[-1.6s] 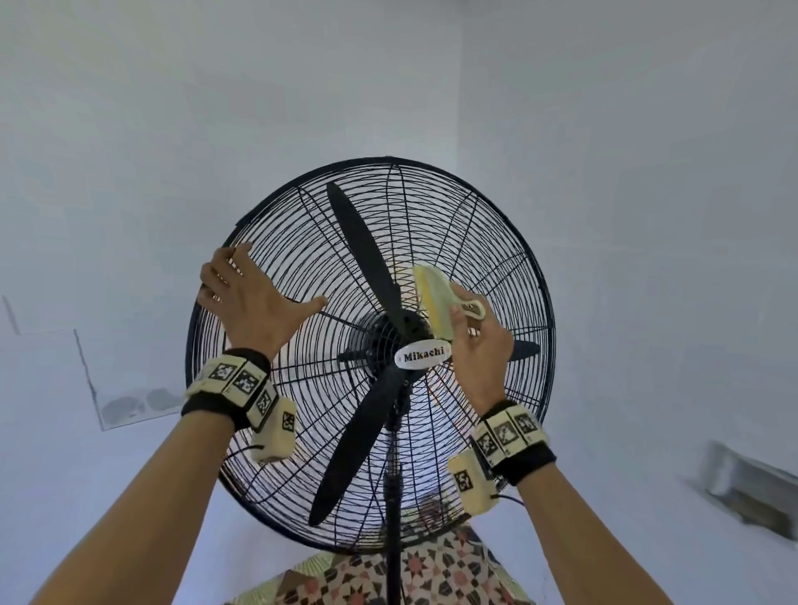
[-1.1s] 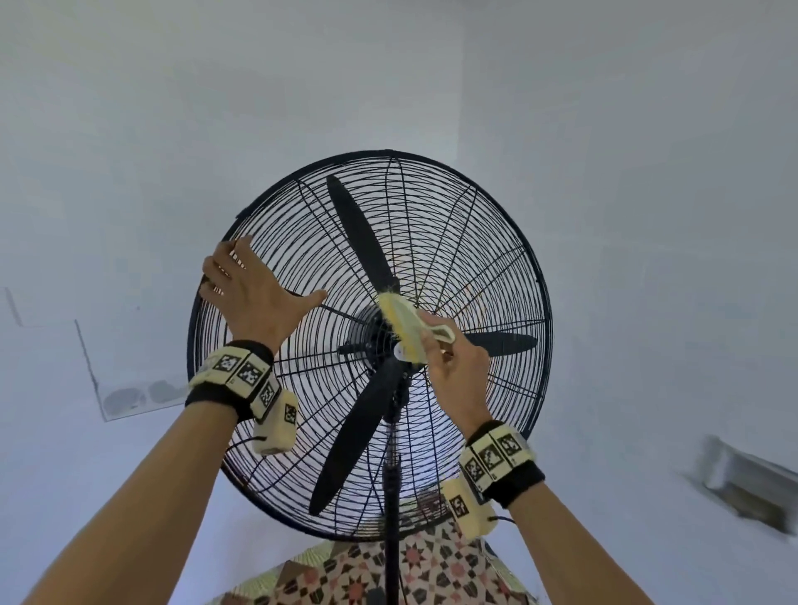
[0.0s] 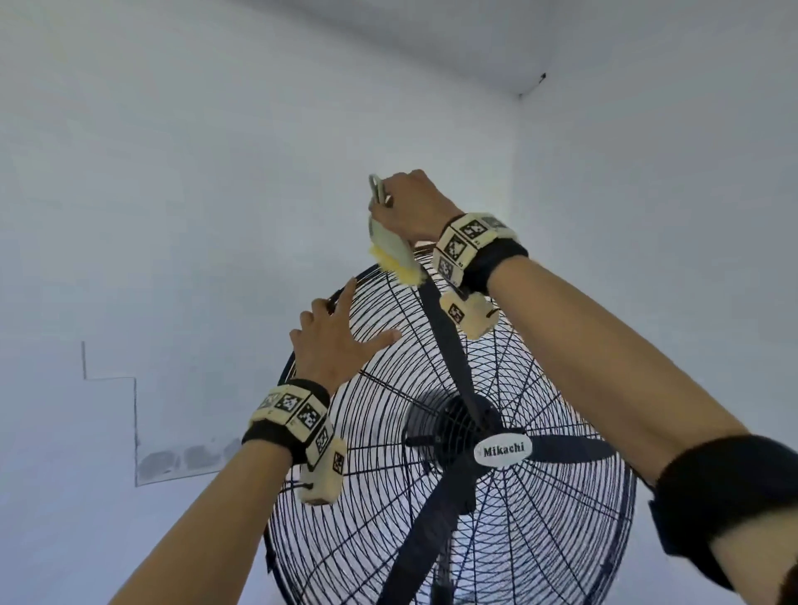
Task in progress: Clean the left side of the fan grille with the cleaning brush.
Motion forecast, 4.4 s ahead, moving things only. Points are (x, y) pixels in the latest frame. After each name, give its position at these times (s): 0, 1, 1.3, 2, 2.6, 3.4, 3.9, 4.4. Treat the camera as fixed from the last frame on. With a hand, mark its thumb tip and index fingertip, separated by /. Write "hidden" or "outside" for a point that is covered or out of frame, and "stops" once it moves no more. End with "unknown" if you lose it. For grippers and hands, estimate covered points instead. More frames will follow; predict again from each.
pale green cleaning brush with yellow bristles: (391, 247) (394, 243) (426, 293) (427, 308) (446, 324) (472, 365) (481, 391) (516, 442)
left hand: (397, 329)/(347, 281) (395, 329)/(344, 283) (392, 330)/(340, 284) (390, 330)/(340, 285) (400, 349)/(334, 299) (394, 349)/(332, 301) (392, 350)/(328, 302) (380, 371)/(310, 330)
right hand: (377, 205)/(392, 219) (383, 202)/(396, 216) (429, 263)/(430, 260) (431, 294)/(421, 271) (457, 315)/(452, 287) (484, 358)/(474, 321) (487, 390)/(477, 353) (514, 427)/(496, 403)

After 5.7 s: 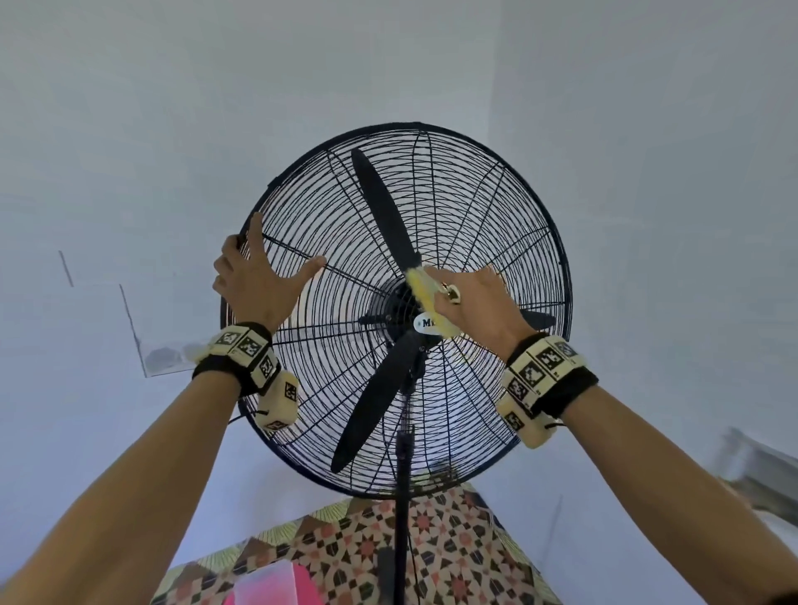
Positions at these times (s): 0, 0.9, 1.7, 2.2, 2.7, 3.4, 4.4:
pale green cleaning brush with yellow bristles: (430, 298) (288, 154) (229, 195) (213, 215) (252, 171) (243, 201) (311, 160)
left hand: (319, 255)/(252, 218) (306, 264)/(242, 243) stops
right hand: (439, 292)/(431, 262) (320, 163)/(301, 137) (269, 202)/(231, 181) (260, 218)/(220, 193) (293, 200)/(239, 154) (292, 235)/(231, 203) (333, 163)/(326, 151)

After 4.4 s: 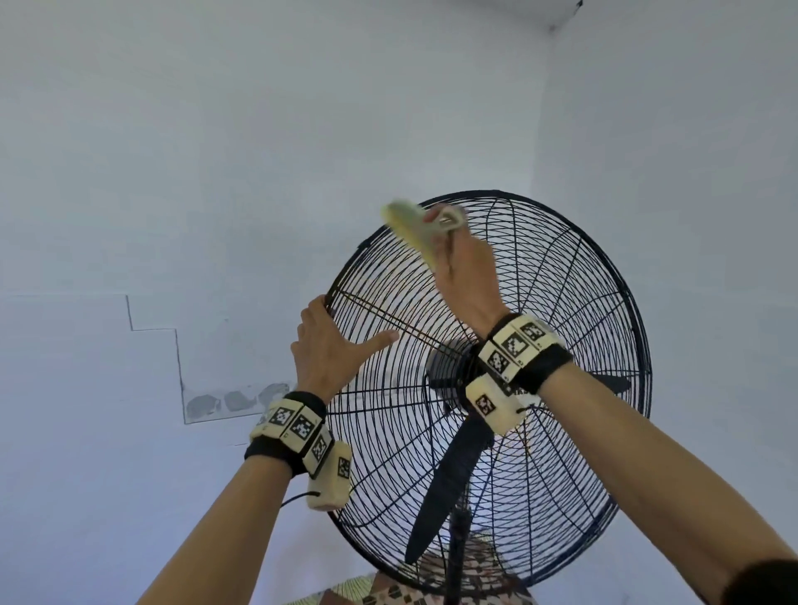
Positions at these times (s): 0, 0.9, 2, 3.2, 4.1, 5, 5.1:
pale green cleaning brush with yellow bristles: (414, 228) (460, 235) (422, 297) (441, 320) (476, 313) (485, 338) (463, 377)
left hand: (396, 330)/(324, 302) (398, 330)/(326, 302) (400, 330)/(327, 302) (413, 334)/(335, 281) (407, 337)/(331, 285) stops
right hand: (436, 232)/(428, 220) (486, 225)/(487, 219) (448, 285)/(444, 277) (465, 307)/(464, 297) (502, 306)/(504, 294) (506, 331)/(508, 317) (483, 359)/(481, 347)

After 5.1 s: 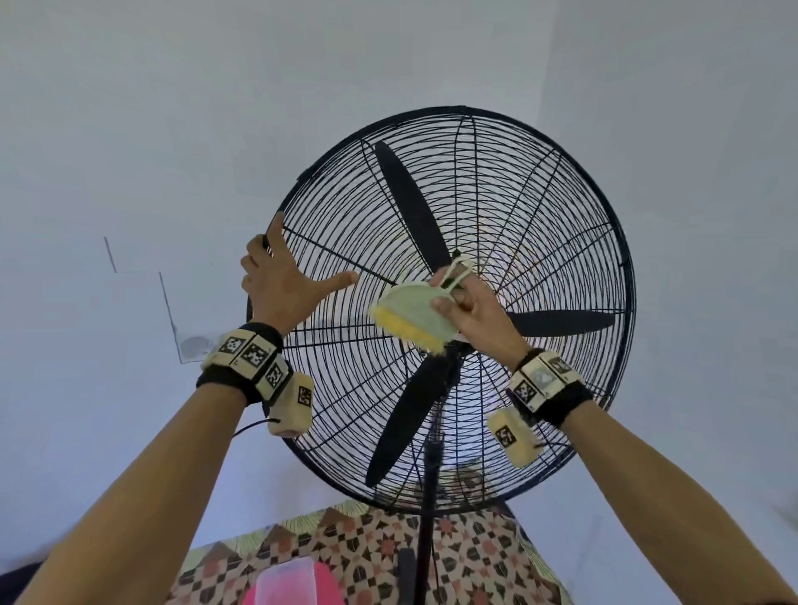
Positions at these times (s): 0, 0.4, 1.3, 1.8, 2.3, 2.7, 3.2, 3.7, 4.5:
pale green cleaning brush with yellow bristles: (416, 314) (425, 309) (433, 278) (275, 156) (261, 195) (273, 210) (299, 223) (301, 226) (350, 252)
left hand: (357, 272)/(276, 220) (357, 273)/(277, 218) (358, 274)/(275, 220) (321, 284)/(266, 254) (322, 285)/(266, 256) (320, 286)/(263, 257) (322, 284)/(265, 256) (341, 282)/(259, 244) (350, 290)/(258, 250)
right hand: (439, 295)/(437, 283) (445, 289)/(443, 278) (450, 264)/(452, 248) (275, 124)/(269, 104) (249, 170)/(239, 160) (251, 183)/(248, 175) (278, 196)/(284, 187) (318, 235)/(282, 200) (365, 263)/(333, 229)

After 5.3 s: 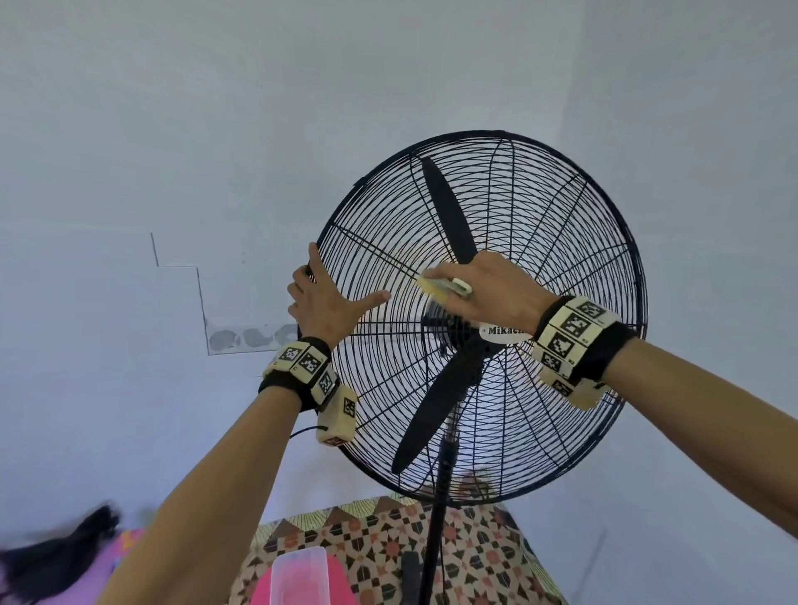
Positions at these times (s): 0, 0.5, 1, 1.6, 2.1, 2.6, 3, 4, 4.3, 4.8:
pale green cleaning brush with yellow bristles: (440, 288) (457, 305) (451, 300) (473, 309) (487, 315) (477, 311) (448, 290) (280, 335) (290, 265) (280, 336)
left hand: (388, 289)/(308, 250) (387, 290)/(308, 250) (386, 291)/(306, 251) (387, 291)/(307, 251) (383, 296)/(305, 255) (367, 323)/(302, 286) (360, 333)/(310, 297) (346, 354)/(331, 337) (348, 349)/(327, 327) (347, 351)/(330, 329)
right hand: (439, 291)/(425, 269) (452, 300)/(439, 279) (455, 308)/(440, 282) (474, 316)/(462, 295) (487, 317)/(482, 298) (473, 313)/(471, 293) (444, 291)/(453, 269) (309, 338)/(284, 327) (313, 272)/(290, 263) (299, 335)/(291, 326)

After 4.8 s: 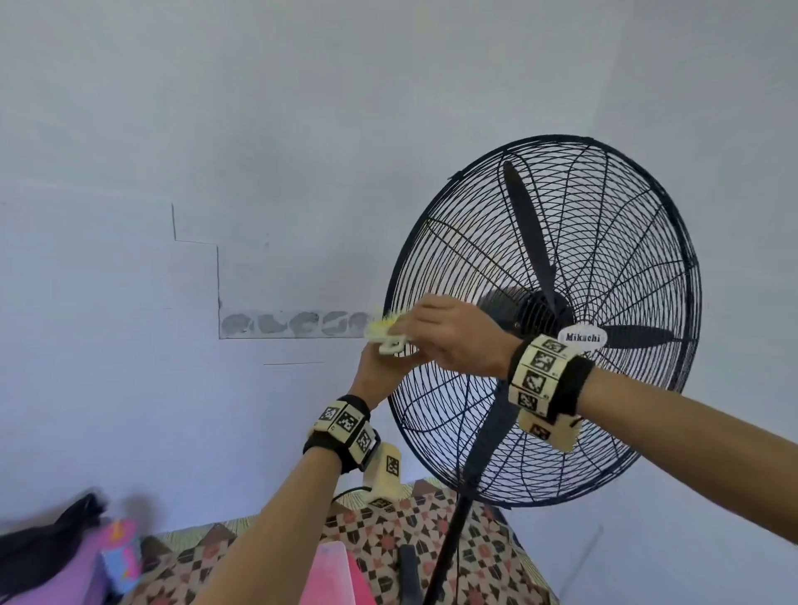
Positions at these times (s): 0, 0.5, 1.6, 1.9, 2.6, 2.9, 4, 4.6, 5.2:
pale green cleaning brush with yellow bristles: (387, 332) (425, 261) (448, 339) (455, 287) (494, 272) (478, 329) (501, 317) (526, 303) (527, 335)
left hand: (432, 350)/(410, 326) (445, 348)/(408, 325) (414, 257)/(418, 250) (412, 257)/(415, 248) (440, 256)/(424, 251) (439, 258)/(418, 249) (435, 259)/(412, 250) (466, 253)/(417, 252) (465, 269)/(394, 244)
right hand: (409, 333)/(395, 322) (448, 268)/(435, 251) (481, 353)/(452, 340) (483, 316)/(463, 294) (517, 303)/(508, 279) (500, 358)/(486, 331) (526, 344)/(510, 321) (550, 329)/(541, 304) (555, 355)/(543, 334)

